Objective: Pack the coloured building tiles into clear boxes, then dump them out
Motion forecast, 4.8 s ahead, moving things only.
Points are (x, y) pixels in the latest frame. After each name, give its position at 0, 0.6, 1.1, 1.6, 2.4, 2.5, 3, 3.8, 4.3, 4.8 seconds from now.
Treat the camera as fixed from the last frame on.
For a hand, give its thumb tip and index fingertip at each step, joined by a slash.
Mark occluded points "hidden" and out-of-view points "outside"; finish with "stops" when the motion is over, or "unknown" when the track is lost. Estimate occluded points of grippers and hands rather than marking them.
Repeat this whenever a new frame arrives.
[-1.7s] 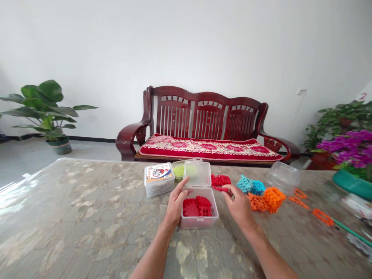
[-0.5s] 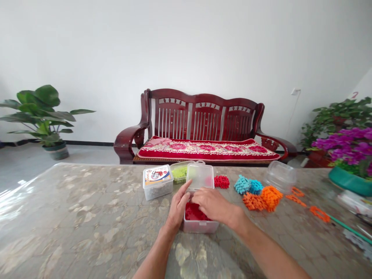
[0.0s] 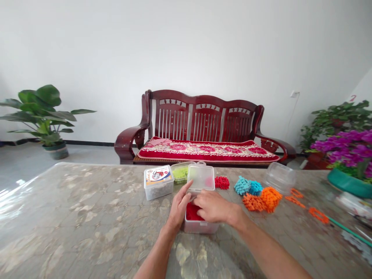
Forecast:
red window-pattern tile: hidden hidden hidden hidden (223, 181) (223, 182) (205, 194) (191, 206) stops
right hand: (199, 208)/(197, 210) (200, 206)/(198, 209) (199, 203)/(194, 204) (203, 196)/(198, 198) (223, 186)/(219, 174) (224, 187)/(219, 175) (206, 201)/(200, 180) (196, 206)/(187, 201) (224, 180)/(221, 172) (224, 189)/(221, 178)

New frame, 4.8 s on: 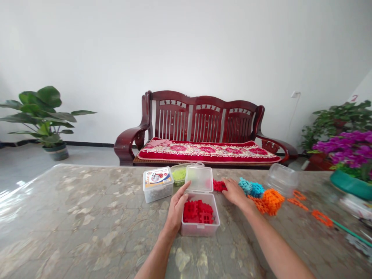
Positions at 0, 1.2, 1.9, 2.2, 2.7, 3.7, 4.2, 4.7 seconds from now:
red window-pattern tile: (222, 186) (192, 212) stops
red building tile: hidden hidden (218, 195) (218, 195) (218, 201) (223, 211) (225, 214) (209, 206)
right hand: (225, 191)/(222, 179) (209, 212)/(201, 202) (220, 188)/(215, 184) (224, 196)/(217, 184) (220, 204)/(214, 201) (228, 207)/(215, 200) (229, 219)/(225, 216) (217, 204)/(211, 203)

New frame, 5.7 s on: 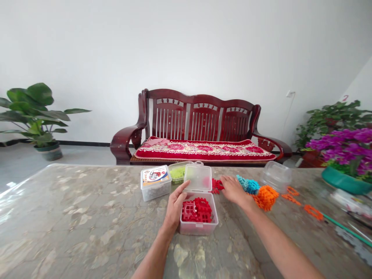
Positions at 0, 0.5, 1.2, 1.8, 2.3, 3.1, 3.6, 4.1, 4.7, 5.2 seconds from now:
red building tile: (220, 185) (218, 186) (200, 204) (189, 209) (189, 209) (189, 209) hidden hidden hidden hidden
red open-frame tile: hidden hidden hidden (216, 189) (216, 187) (208, 189) (190, 205) (186, 205) stops
solid red tile: hidden hidden hidden hidden hidden hidden hidden hidden (209, 182) (213, 176)
right hand: (225, 189)/(219, 180) (223, 190)/(218, 185) (204, 210)/(194, 196) (220, 182)/(215, 174) (218, 192)/(216, 185) (211, 196)/(206, 180) (192, 206)/(186, 200) (205, 184)/(201, 182) (209, 187)/(207, 178) (211, 182)/(211, 170)

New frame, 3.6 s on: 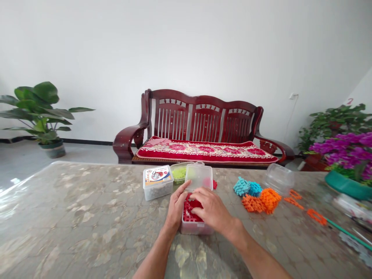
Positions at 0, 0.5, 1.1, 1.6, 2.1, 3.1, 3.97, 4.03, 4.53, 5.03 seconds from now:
solid red tile: hidden hidden (211, 183) (216, 177) (189, 202) (189, 201) (189, 201) (189, 201) hidden hidden
red building tile: hidden hidden hidden (211, 185) (211, 185) (212, 187) (205, 207) (204, 206) stops
right hand: (194, 207)/(188, 200) (208, 185)/(203, 183) (210, 188)/(209, 179) (213, 184)/(213, 171) (195, 206)/(189, 201) (211, 191)/(209, 185) (208, 214)/(198, 202) (209, 214)/(199, 202) (212, 186)/(206, 182) (213, 207)/(211, 202)

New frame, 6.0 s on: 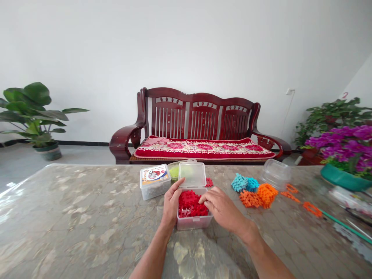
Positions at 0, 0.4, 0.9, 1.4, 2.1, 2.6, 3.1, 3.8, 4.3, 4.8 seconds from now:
red lattice tile: (199, 203) (196, 201) (193, 201) (190, 203) (188, 203) (199, 200) (198, 203) (192, 202) (192, 202) (199, 201)
right hand: (205, 202)/(199, 206) (206, 203)/(199, 205) (203, 206)/(197, 207) (206, 203)/(200, 208) (191, 209)/(187, 199) (203, 190)/(198, 186) (202, 208)/(196, 201) (191, 197)/(189, 198) (191, 204)/(190, 205) (202, 186)/(199, 187)

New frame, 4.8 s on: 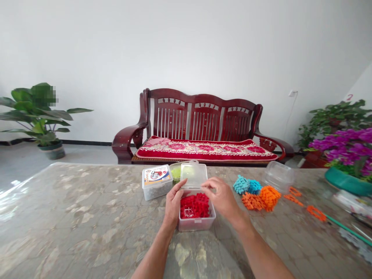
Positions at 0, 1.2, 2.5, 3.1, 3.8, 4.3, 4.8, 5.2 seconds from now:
red lattice tile: hidden hidden (199, 203) (195, 205) (191, 206) stops
left hand: (184, 190)/(186, 181) (185, 190)/(186, 180) (184, 190)/(186, 181) (185, 190)/(186, 181) (185, 190)/(186, 182) (185, 190)/(186, 181) (184, 191)/(181, 183) (177, 183)/(181, 178)

